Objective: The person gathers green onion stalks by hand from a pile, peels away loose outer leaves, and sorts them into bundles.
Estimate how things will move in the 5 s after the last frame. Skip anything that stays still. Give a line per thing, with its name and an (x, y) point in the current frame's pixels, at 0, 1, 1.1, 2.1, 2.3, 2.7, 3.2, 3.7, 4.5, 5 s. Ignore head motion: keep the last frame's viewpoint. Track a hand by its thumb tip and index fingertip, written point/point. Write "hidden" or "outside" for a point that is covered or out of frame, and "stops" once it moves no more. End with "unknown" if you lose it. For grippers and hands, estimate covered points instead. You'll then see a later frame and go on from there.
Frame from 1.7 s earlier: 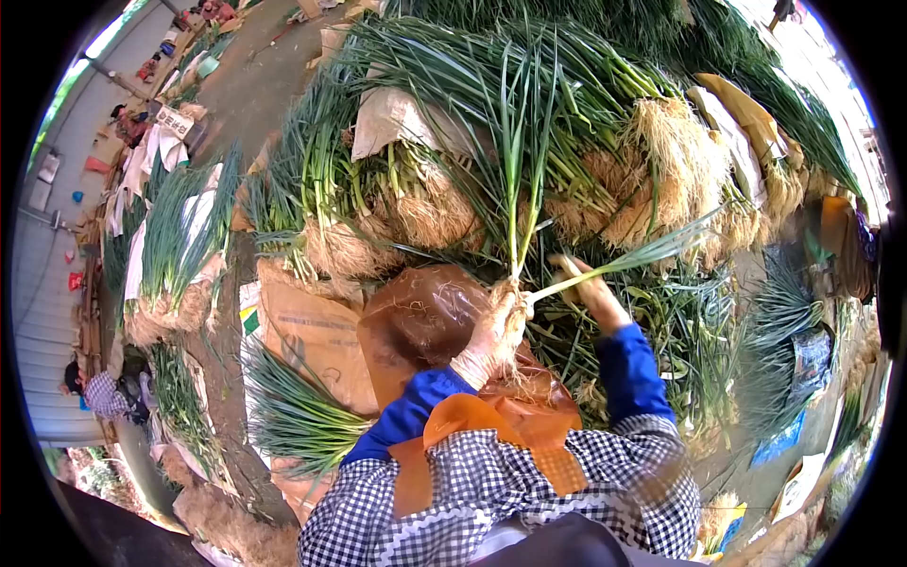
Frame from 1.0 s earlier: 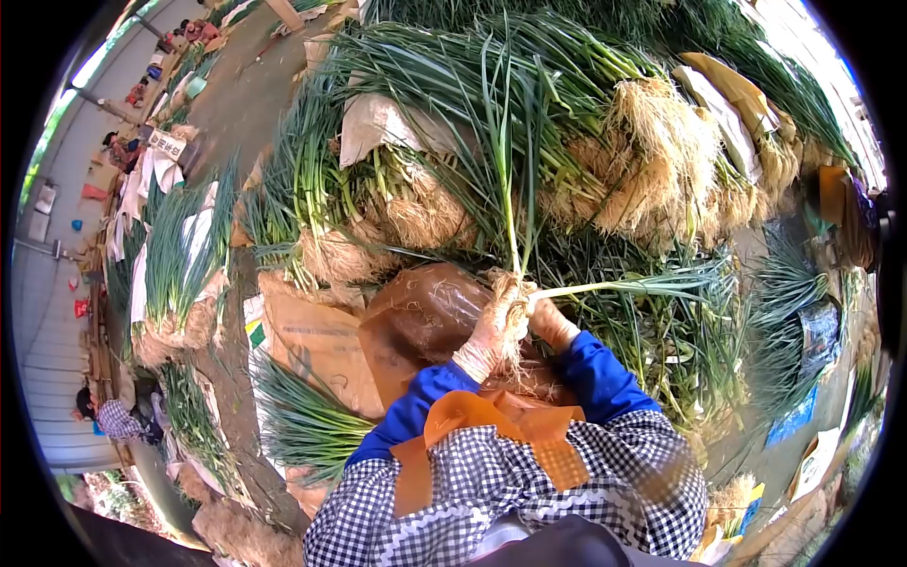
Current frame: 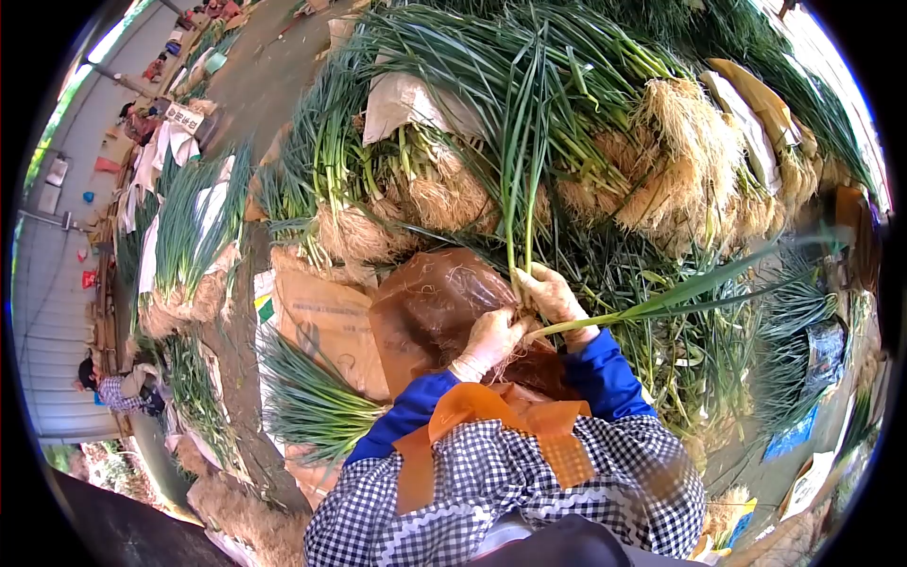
bunch of green onions: (522, 227) (515, 229) (511, 228) (314, 193) (242, 162) (457, 199) (496, 202) (499, 207) (489, 209) (452, 203)
left hand: (528, 321)/(517, 306) (509, 297)/(520, 300) (511, 299)/(522, 301) (289, 299)/(290, 281) (277, 230)/(281, 199) (514, 274)/(527, 273) (526, 274)/(529, 270) (523, 278)/(531, 274) (525, 282)/(527, 276) (480, 286)/(486, 279)
right hand: (524, 269)/(518, 278) (566, 330)/(573, 327) (562, 330)/(558, 324) (603, 180)/(610, 171) (614, 184)/(624, 178) (552, 258)/(538, 259) (536, 260)/(538, 267) (554, 267)/(566, 265) (578, 323)/(595, 322) (601, 301)/(610, 304)

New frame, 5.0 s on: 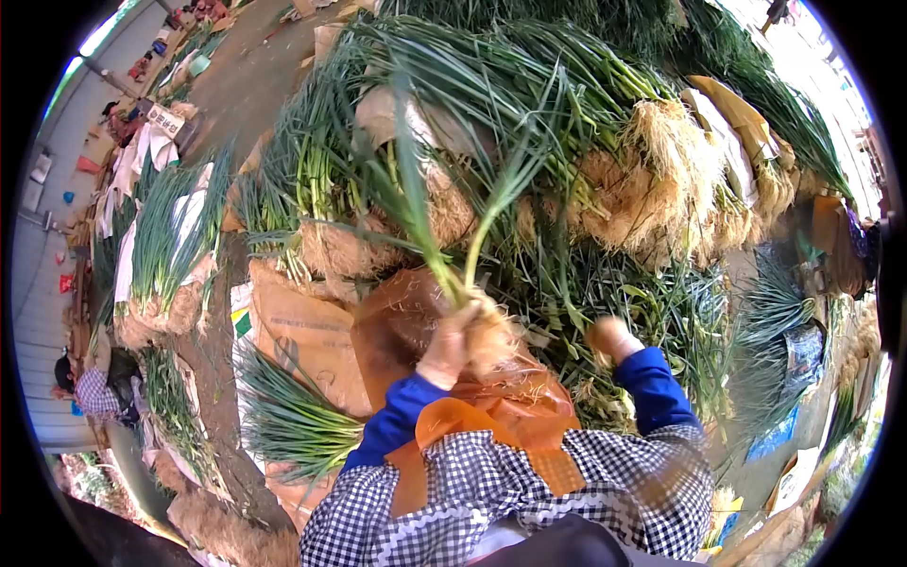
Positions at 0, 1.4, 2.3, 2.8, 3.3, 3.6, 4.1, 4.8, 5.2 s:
bunch of green onions: (442, 220) (457, 249) (467, 237) (467, 239) (467, 239) (472, 237) (478, 237) (468, 230) (465, 223)
left hand: (469, 303)/(475, 296) (528, 322)/(531, 321) (520, 309)/(521, 301) (523, 309)/(520, 299) (522, 309)/(521, 301) (512, 307)/(513, 300) (515, 313)/(510, 300) (497, 299)/(504, 295) (480, 299)/(506, 291)
right hand: (583, 315)/(591, 318) (530, 257)/(550, 269) (512, 290)/(522, 299) (509, 285)/(526, 288) (521, 302)/(528, 305) (627, 329)/(631, 334) (513, 315)/(522, 314) (516, 358)/(512, 354) (582, 334)/(592, 331)

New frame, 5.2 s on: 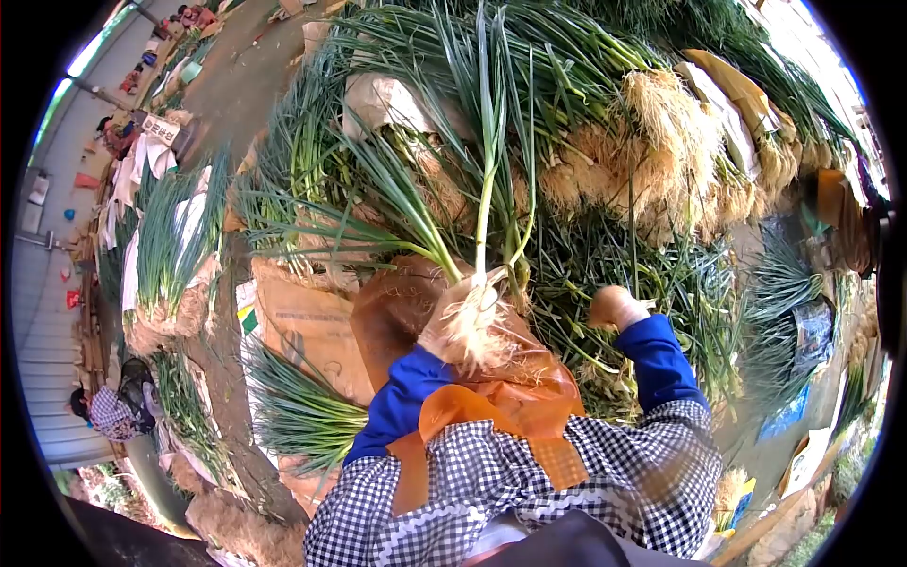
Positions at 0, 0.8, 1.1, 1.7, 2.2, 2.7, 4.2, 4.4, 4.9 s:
bunch of green onions: (456, 206) (451, 216) (454, 215) (450, 223) (445, 217) (433, 216) (396, 215) (401, 226) (406, 237)
left hand: (475, 281)/(503, 272) (488, 293)/(499, 286) (475, 297)/(494, 290) (474, 294)/(491, 287) (469, 286)/(485, 281) (452, 294)/(470, 284) (471, 282)/(469, 258) (488, 289)/(491, 262) (496, 291)/(496, 285)
right hand: (585, 314)/(596, 310) (545, 308)/(551, 298) (506, 230)/(495, 241) (494, 254)/(481, 270) (489, 261)/(484, 263) (503, 278)/(503, 276) (552, 157)/(562, 158) (526, 200)/(531, 200) (483, 239)/(503, 250)

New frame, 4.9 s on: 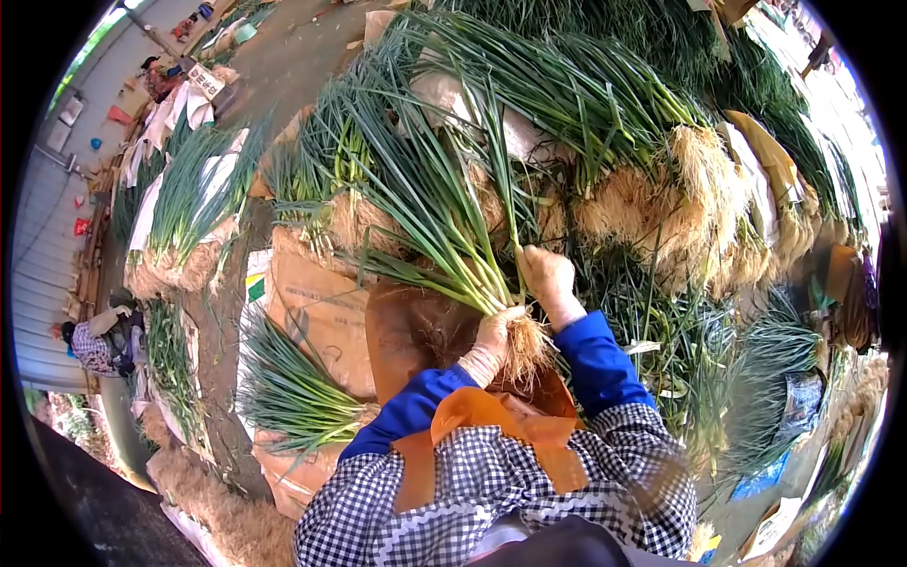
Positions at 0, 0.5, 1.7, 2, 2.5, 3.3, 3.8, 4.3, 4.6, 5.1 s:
bunch of green onions: (442, 238) (439, 246) (444, 214) (432, 222) (450, 242) (468, 243) stops
left hand: (519, 307)/(519, 301) (507, 315)/(516, 305) (490, 302)/(509, 268) (500, 302)/(504, 283) (523, 315)/(526, 302) (520, 313)/(525, 305) (518, 312)/(519, 301) (514, 304)/(520, 299) (504, 303)/(514, 288) (500, 304)/(519, 305)
right hand: (517, 254)/(533, 269) (502, 245)/(509, 256) (610, 156)/(612, 153) (598, 179)/(603, 180) (535, 249)/(546, 257) (521, 280)/(532, 287) (526, 242)/(545, 242) (523, 278)/(536, 289) (576, 329)/(583, 333) (529, 254)/(513, 268)

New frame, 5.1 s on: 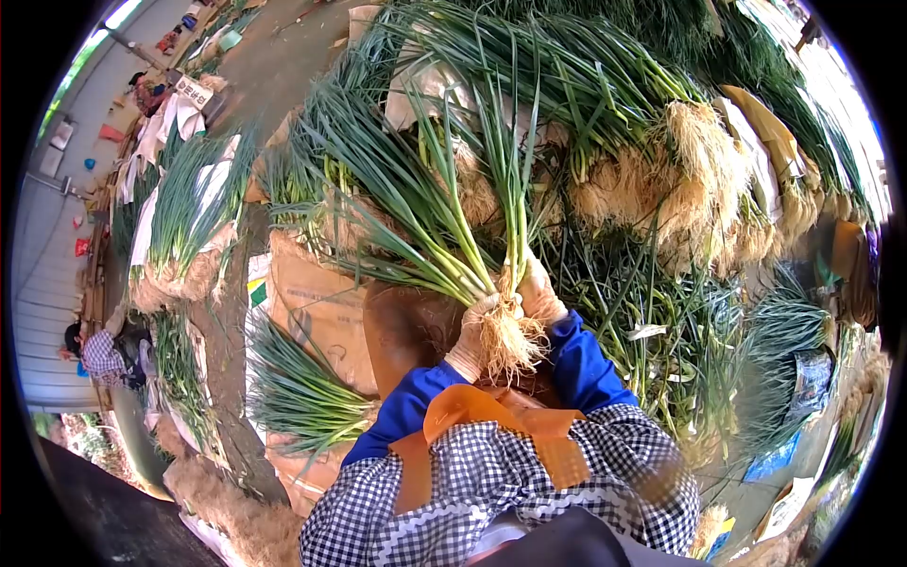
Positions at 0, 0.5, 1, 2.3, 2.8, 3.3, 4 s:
bunch of green onions: (456, 230) (464, 232) (457, 230) (444, 204) (468, 226) (483, 233) (488, 231)
left hand: (497, 295)/(517, 295) (507, 306)/(521, 300) (493, 308)/(515, 300) (499, 288)/(513, 257) (523, 306)/(537, 292) (527, 310)/(542, 301) (520, 310)/(541, 300)
right hand: (524, 242)/(509, 257) (534, 298)/(541, 303) (546, 264)/(542, 275) (570, 165)/(592, 167) (552, 275)/(548, 272) (551, 292)/(560, 304) (572, 318)/(586, 313)

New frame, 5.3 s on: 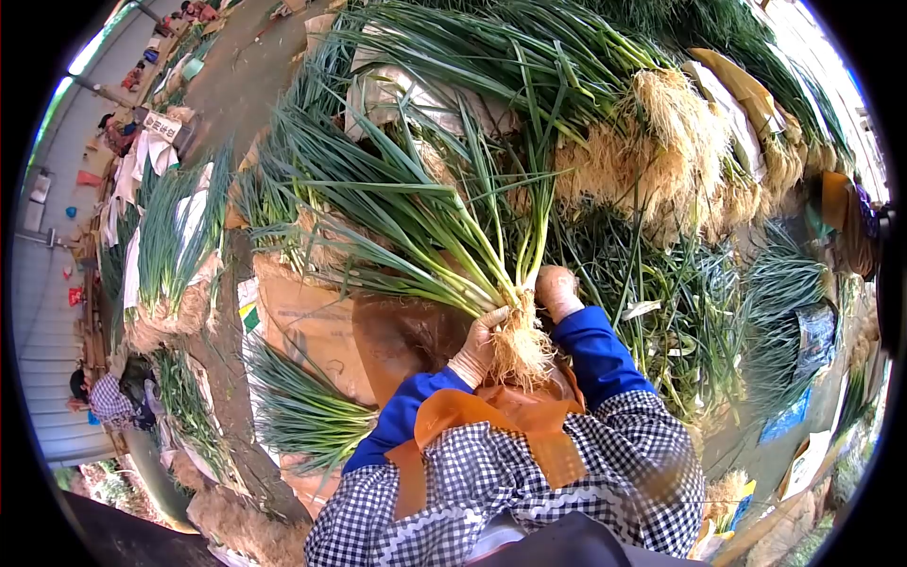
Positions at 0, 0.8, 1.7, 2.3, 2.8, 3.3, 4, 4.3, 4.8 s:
bunch of green onions: (456, 234) (466, 231) (460, 234) (465, 232) (469, 230) (473, 220) (458, 234) (457, 231) (446, 233)
left hand: (503, 310)/(521, 297) (537, 302)/(539, 293) (534, 298)/(537, 291) (531, 303)/(540, 295) (525, 301)/(535, 295) (528, 294)/(537, 286) (511, 304)/(522, 292) (510, 304)/(523, 291) (499, 310)/(525, 295)
right hand: (526, 293)/(535, 286) (550, 238)/(562, 237) (533, 237)/(558, 238) (572, 252)/(576, 259) (602, 331)/(613, 331) (559, 269)/(549, 262) (530, 275)/(528, 269) (548, 273)/(547, 275) (539, 259)/(524, 262)

